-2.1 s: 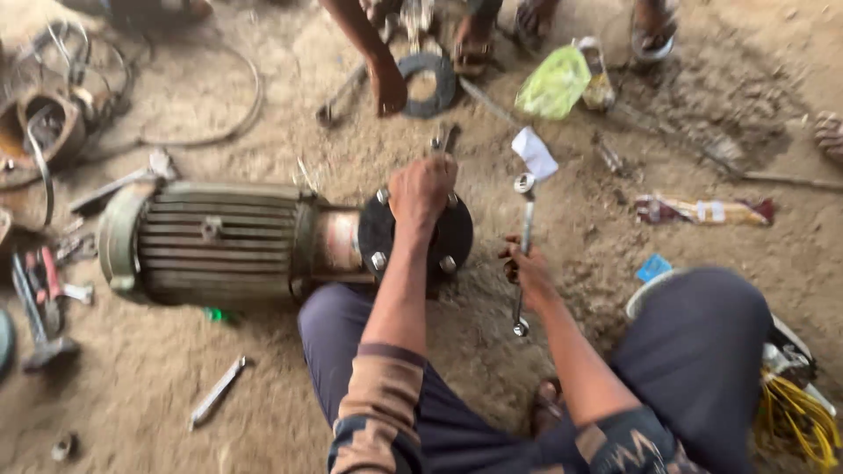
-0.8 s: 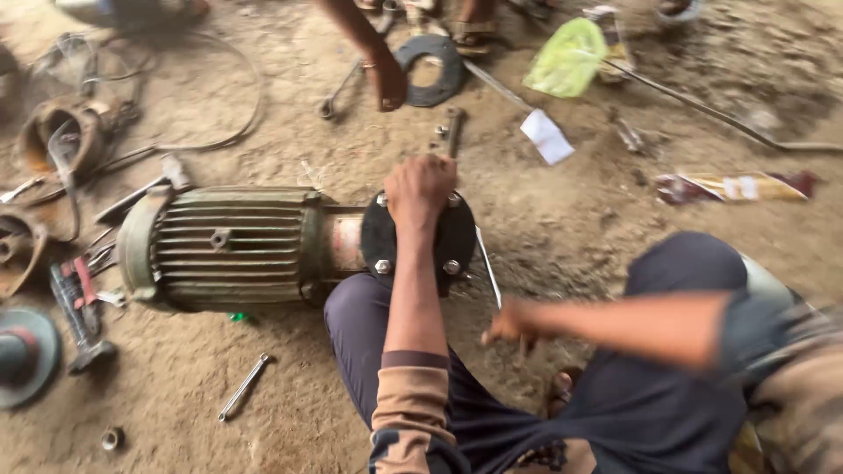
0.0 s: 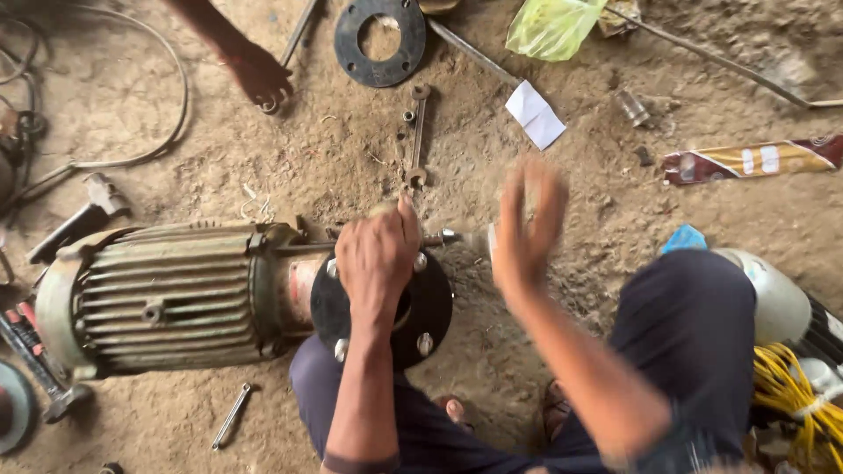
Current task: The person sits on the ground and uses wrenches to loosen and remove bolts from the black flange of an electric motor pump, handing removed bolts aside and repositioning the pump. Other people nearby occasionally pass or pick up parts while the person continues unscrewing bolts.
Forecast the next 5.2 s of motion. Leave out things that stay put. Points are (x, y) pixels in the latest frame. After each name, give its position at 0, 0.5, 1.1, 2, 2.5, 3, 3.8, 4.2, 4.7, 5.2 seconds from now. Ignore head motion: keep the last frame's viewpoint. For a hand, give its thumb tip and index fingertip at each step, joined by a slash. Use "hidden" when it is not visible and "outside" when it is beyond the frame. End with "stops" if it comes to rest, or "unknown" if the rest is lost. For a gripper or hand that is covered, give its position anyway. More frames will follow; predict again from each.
long silver double-ended ring wrench: (477, 240) (455, 163) (565, 113) (485, 284) (469, 295) (475, 311) (491, 287) (481, 279) (470, 284) (471, 293)
left hand: (406, 202)/(396, 226) (415, 197)/(407, 230) (408, 189)/(399, 221) (410, 181)/(405, 201) (411, 180)/(405, 206) (412, 180)/(408, 204) (410, 183)/(405, 204) (403, 182)/(398, 207) (403, 179)/(397, 210) (413, 182)/(400, 197)
right hand: (506, 177)/(527, 160) (429, 66)/(486, 41) (605, 77)/(551, 112) (477, 309)/(482, 301) (454, 309)/(461, 298) (459, 347)/(480, 353) (471, 306)/(477, 314) (478, 302)/(480, 305) (472, 309)/(478, 313) (455, 348)/(473, 333)

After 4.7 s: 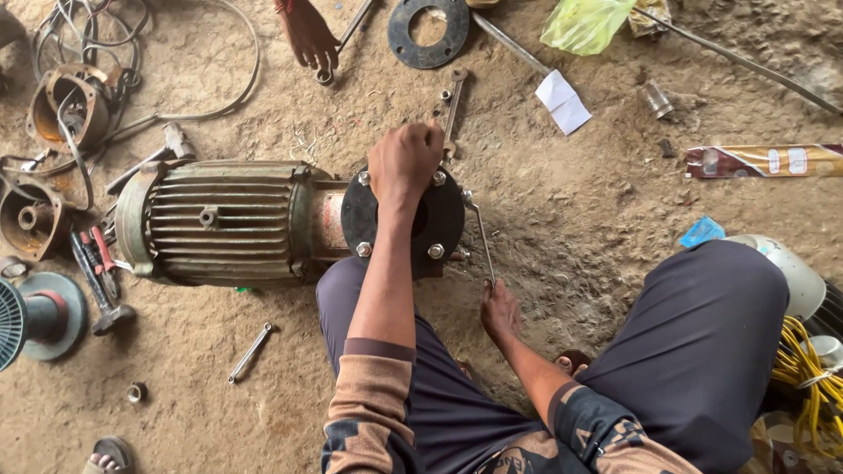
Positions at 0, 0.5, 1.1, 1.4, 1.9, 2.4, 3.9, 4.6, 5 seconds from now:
long silver double-ended ring wrench: (486, 257) (486, 265) (488, 255) (491, 177) (485, 141) (533, 107) (515, 229) (486, 254) (484, 247)
left hand: (433, 121)/(425, 153) (441, 127)/(428, 144) (439, 131)/(430, 159) (438, 133)/(431, 166) (451, 137)/(447, 169) (440, 128)/(434, 158) (436, 125)/(424, 136) (436, 132)/(424, 146) (436, 131)/(425, 150)
right hand: (486, 279)/(491, 286) (465, 314)/(484, 305) (498, 269)/(502, 269) (514, 126)/(530, 122) (473, 47)/(514, 29) (543, 57)/(536, 80) (501, 233)/(507, 236) (474, 246)/(479, 253) (477, 247)/(481, 253)

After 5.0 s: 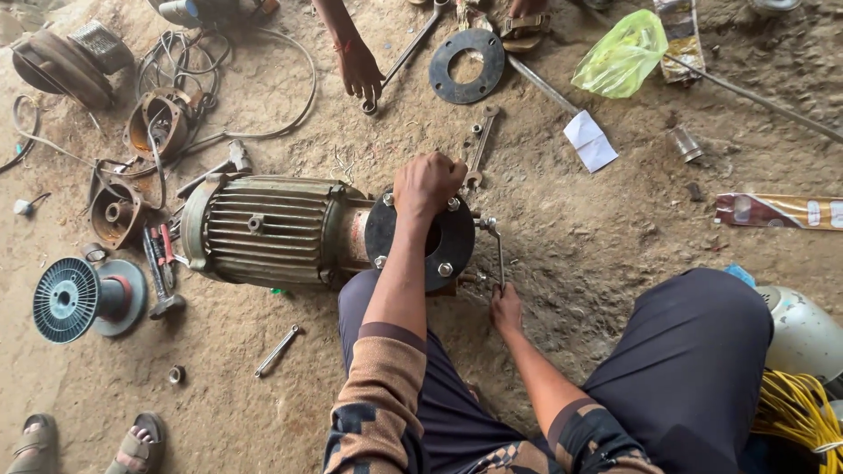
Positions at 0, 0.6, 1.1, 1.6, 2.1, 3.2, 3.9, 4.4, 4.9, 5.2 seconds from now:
long silver double-ended ring wrench: (502, 274) (499, 271) (507, 302) (528, 267) (506, 283) (505, 287) (522, 151) (509, 169) (524, 159) (566, 134)
left hand: (459, 162)/(448, 179) (460, 162)/(452, 174) (461, 160)/(454, 176) (464, 160)/(457, 174) (459, 162)/(452, 176) (463, 160)/(458, 174) (463, 169)/(450, 194) (468, 170)/(459, 196) (463, 164)/(455, 190) (465, 165)/(453, 187)
right hand: (495, 273)/(499, 279) (491, 278)/(498, 286) (489, 338)/(502, 345) (512, 286)/(516, 293) (501, 298)/(506, 302) (494, 321)/(515, 303) (531, 67)/(550, 68) (505, 110)/(554, 100) (512, 115)/(514, 122) (596, 103)/(586, 89)

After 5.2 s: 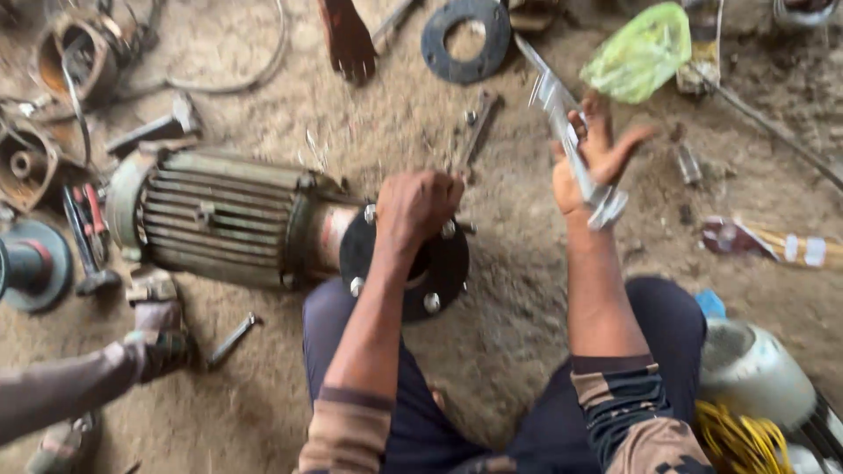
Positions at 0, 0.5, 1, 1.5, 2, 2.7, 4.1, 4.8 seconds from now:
long silver double-ended ring wrench: (574, 147) (493, 288) (495, 292) (481, 294) (482, 292) (490, 306) hidden (496, 144)
left hand: (461, 175)/(444, 196) (455, 173)/(441, 186) (459, 170)/(443, 181) (458, 171)/(447, 183) (461, 173)/(455, 185) (459, 175)/(453, 183) (483, 176)/(466, 202) (468, 173)/(447, 190)
right hand: (614, 119)/(605, 99) (488, 272)/(488, 286) (482, 256)/(486, 279) (469, 254)/(470, 275) (465, 306)/(472, 327) (478, 344)/(500, 330) unknown

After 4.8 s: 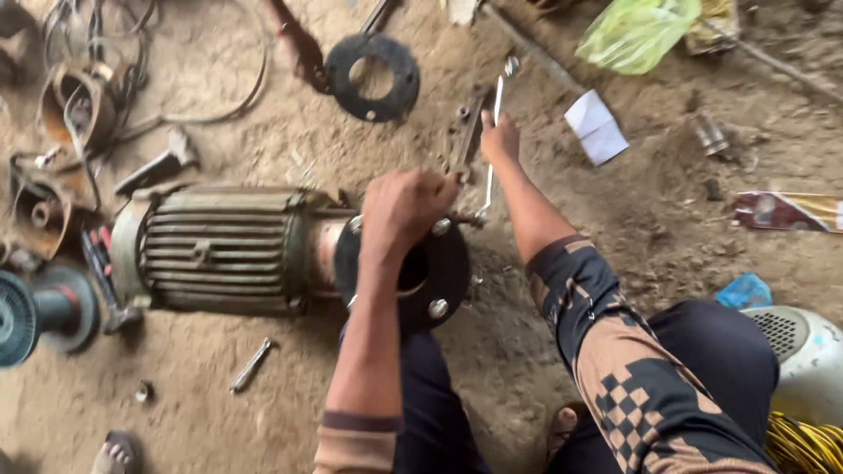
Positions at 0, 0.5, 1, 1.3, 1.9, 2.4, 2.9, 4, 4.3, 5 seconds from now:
long silver double-ended ring wrench: (494, 138) (605, 114) (579, 288) (576, 299) (496, 303) (489, 309) (491, 305) (519, 336) (520, 342) (487, 308)
left hand: (457, 181)/(438, 200) (460, 177)/(442, 192) (451, 146)/(417, 160) (437, 182)/(421, 182) (450, 192)/(432, 204) (452, 193)/(430, 209) (448, 191)/(432, 206) (464, 200)/(457, 213) (468, 197)/(464, 204) (444, 182)/(429, 212)
right hand: (478, 99)/(489, 108) (665, 68)/(610, 83) (557, 254)/(569, 274) (566, 254)/(561, 277) (485, 283)/(487, 287) (476, 283)/(483, 281) (471, 355)/(483, 363) (525, 350)/(523, 355) (550, 343)/(538, 337) (483, 403)/(503, 399)

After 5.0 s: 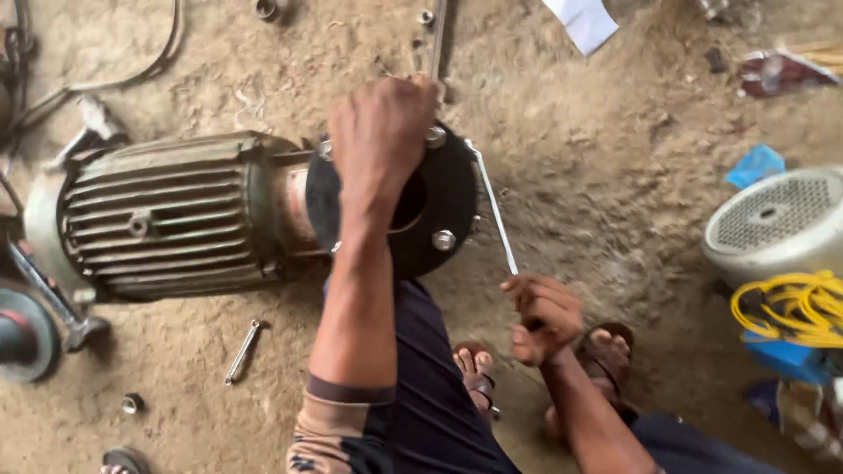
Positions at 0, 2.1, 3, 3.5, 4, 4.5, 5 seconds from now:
long silver double-ended ring wrench: (498, 224) (477, 63) outside (534, 108) (513, 197) (494, 202) (493, 197)
left hand: (425, 75)/(411, 122) (454, 77)/(450, 117) (436, 69)/(423, 109) (423, 66)/(416, 86) (423, 55)/(409, 90) (421, 55)/(412, 94) (420, 54)/(409, 102)
right hand: (513, 328)/(532, 322) outside outside (505, 113)/(504, 146) (505, 206)/(510, 198) (486, 207)/(490, 190) (487, 210)/(485, 197)

